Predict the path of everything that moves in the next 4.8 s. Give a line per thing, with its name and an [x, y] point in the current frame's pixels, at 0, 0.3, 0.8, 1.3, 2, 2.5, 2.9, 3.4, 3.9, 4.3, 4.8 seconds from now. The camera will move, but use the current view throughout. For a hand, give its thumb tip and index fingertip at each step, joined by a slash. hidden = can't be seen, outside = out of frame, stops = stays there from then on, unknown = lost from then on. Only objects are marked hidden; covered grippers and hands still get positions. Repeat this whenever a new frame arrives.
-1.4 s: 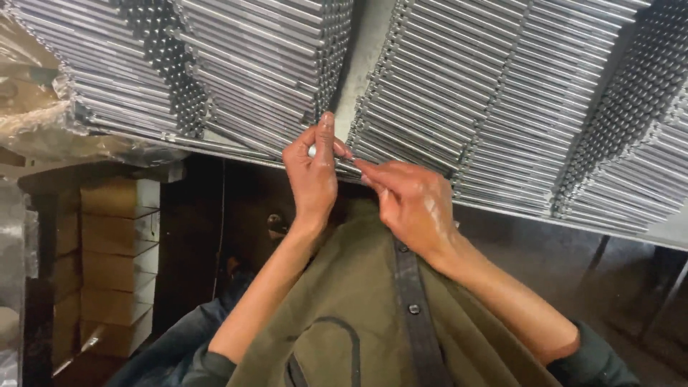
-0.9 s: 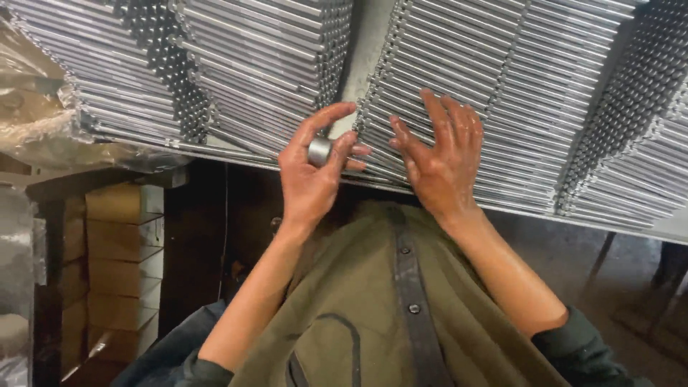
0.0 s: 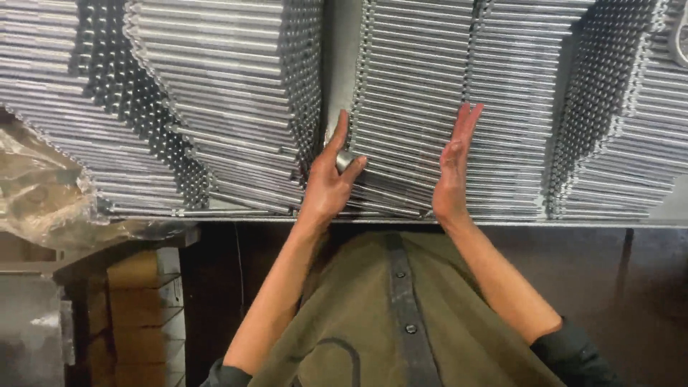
small metal ring gauge: [344, 161] [341, 154] [352, 125] [378, 67] [375, 72] [359, 87] [364, 66] [357, 64] [356, 47] [355, 31] [362, 59]
bunch of steel rods: hidden hidden hidden hidden outside [464, 25] [451, 65] [433, 70] [435, 57] [432, 58] [426, 88]
left hand: [365, 160]/[345, 113] [362, 147]/[345, 103] [372, 122]/[361, 76] [390, 44]/[397, 48] [390, 63]/[391, 52] [342, 44]/[373, 76] [350, 17]/[375, 55] [347, 12]/[370, 52] [362, 16]/[389, 56] outside/[371, 29] [372, 16]/[390, 64]
right hand: [462, 144]/[483, 108] [466, 137]/[477, 100] [470, 117]/[487, 80] outside outside [423, 25]/[426, 6] [418, 88]/[434, 100] [419, 92]/[461, 63] [415, 93]/[425, 101] [463, 80]/[440, 51] [432, 115]/[426, 98]

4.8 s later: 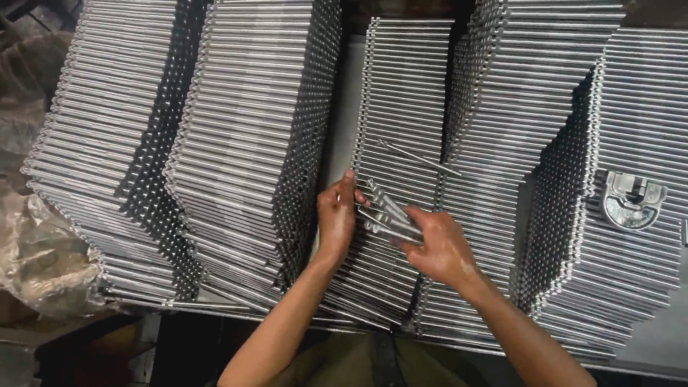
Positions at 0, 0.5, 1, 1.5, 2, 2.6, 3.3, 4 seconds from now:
small metal ring gauge: [341, 198] [358, 201] [350, 201] [341, 201] [332, 202] [340, 191] [326, 196] hidden
bunch of steel rods: [393, 220] [403, 213] [410, 220] [390, 220] [378, 223] [388, 216] stops
left hand: [351, 170]/[363, 204] [353, 173]/[378, 200] [340, 161]/[361, 192] [353, 167]/[361, 197] [348, 172]/[349, 203] [345, 165]/[362, 184] [335, 169]/[348, 193] [340, 179]/[363, 201]
right hand: [397, 244]/[394, 228] [383, 242]/[396, 242] [417, 233]/[413, 220] [389, 239]/[383, 238] [388, 242]/[381, 227] [412, 233]/[395, 206] [407, 235]/[391, 215] [382, 222]/[383, 224]

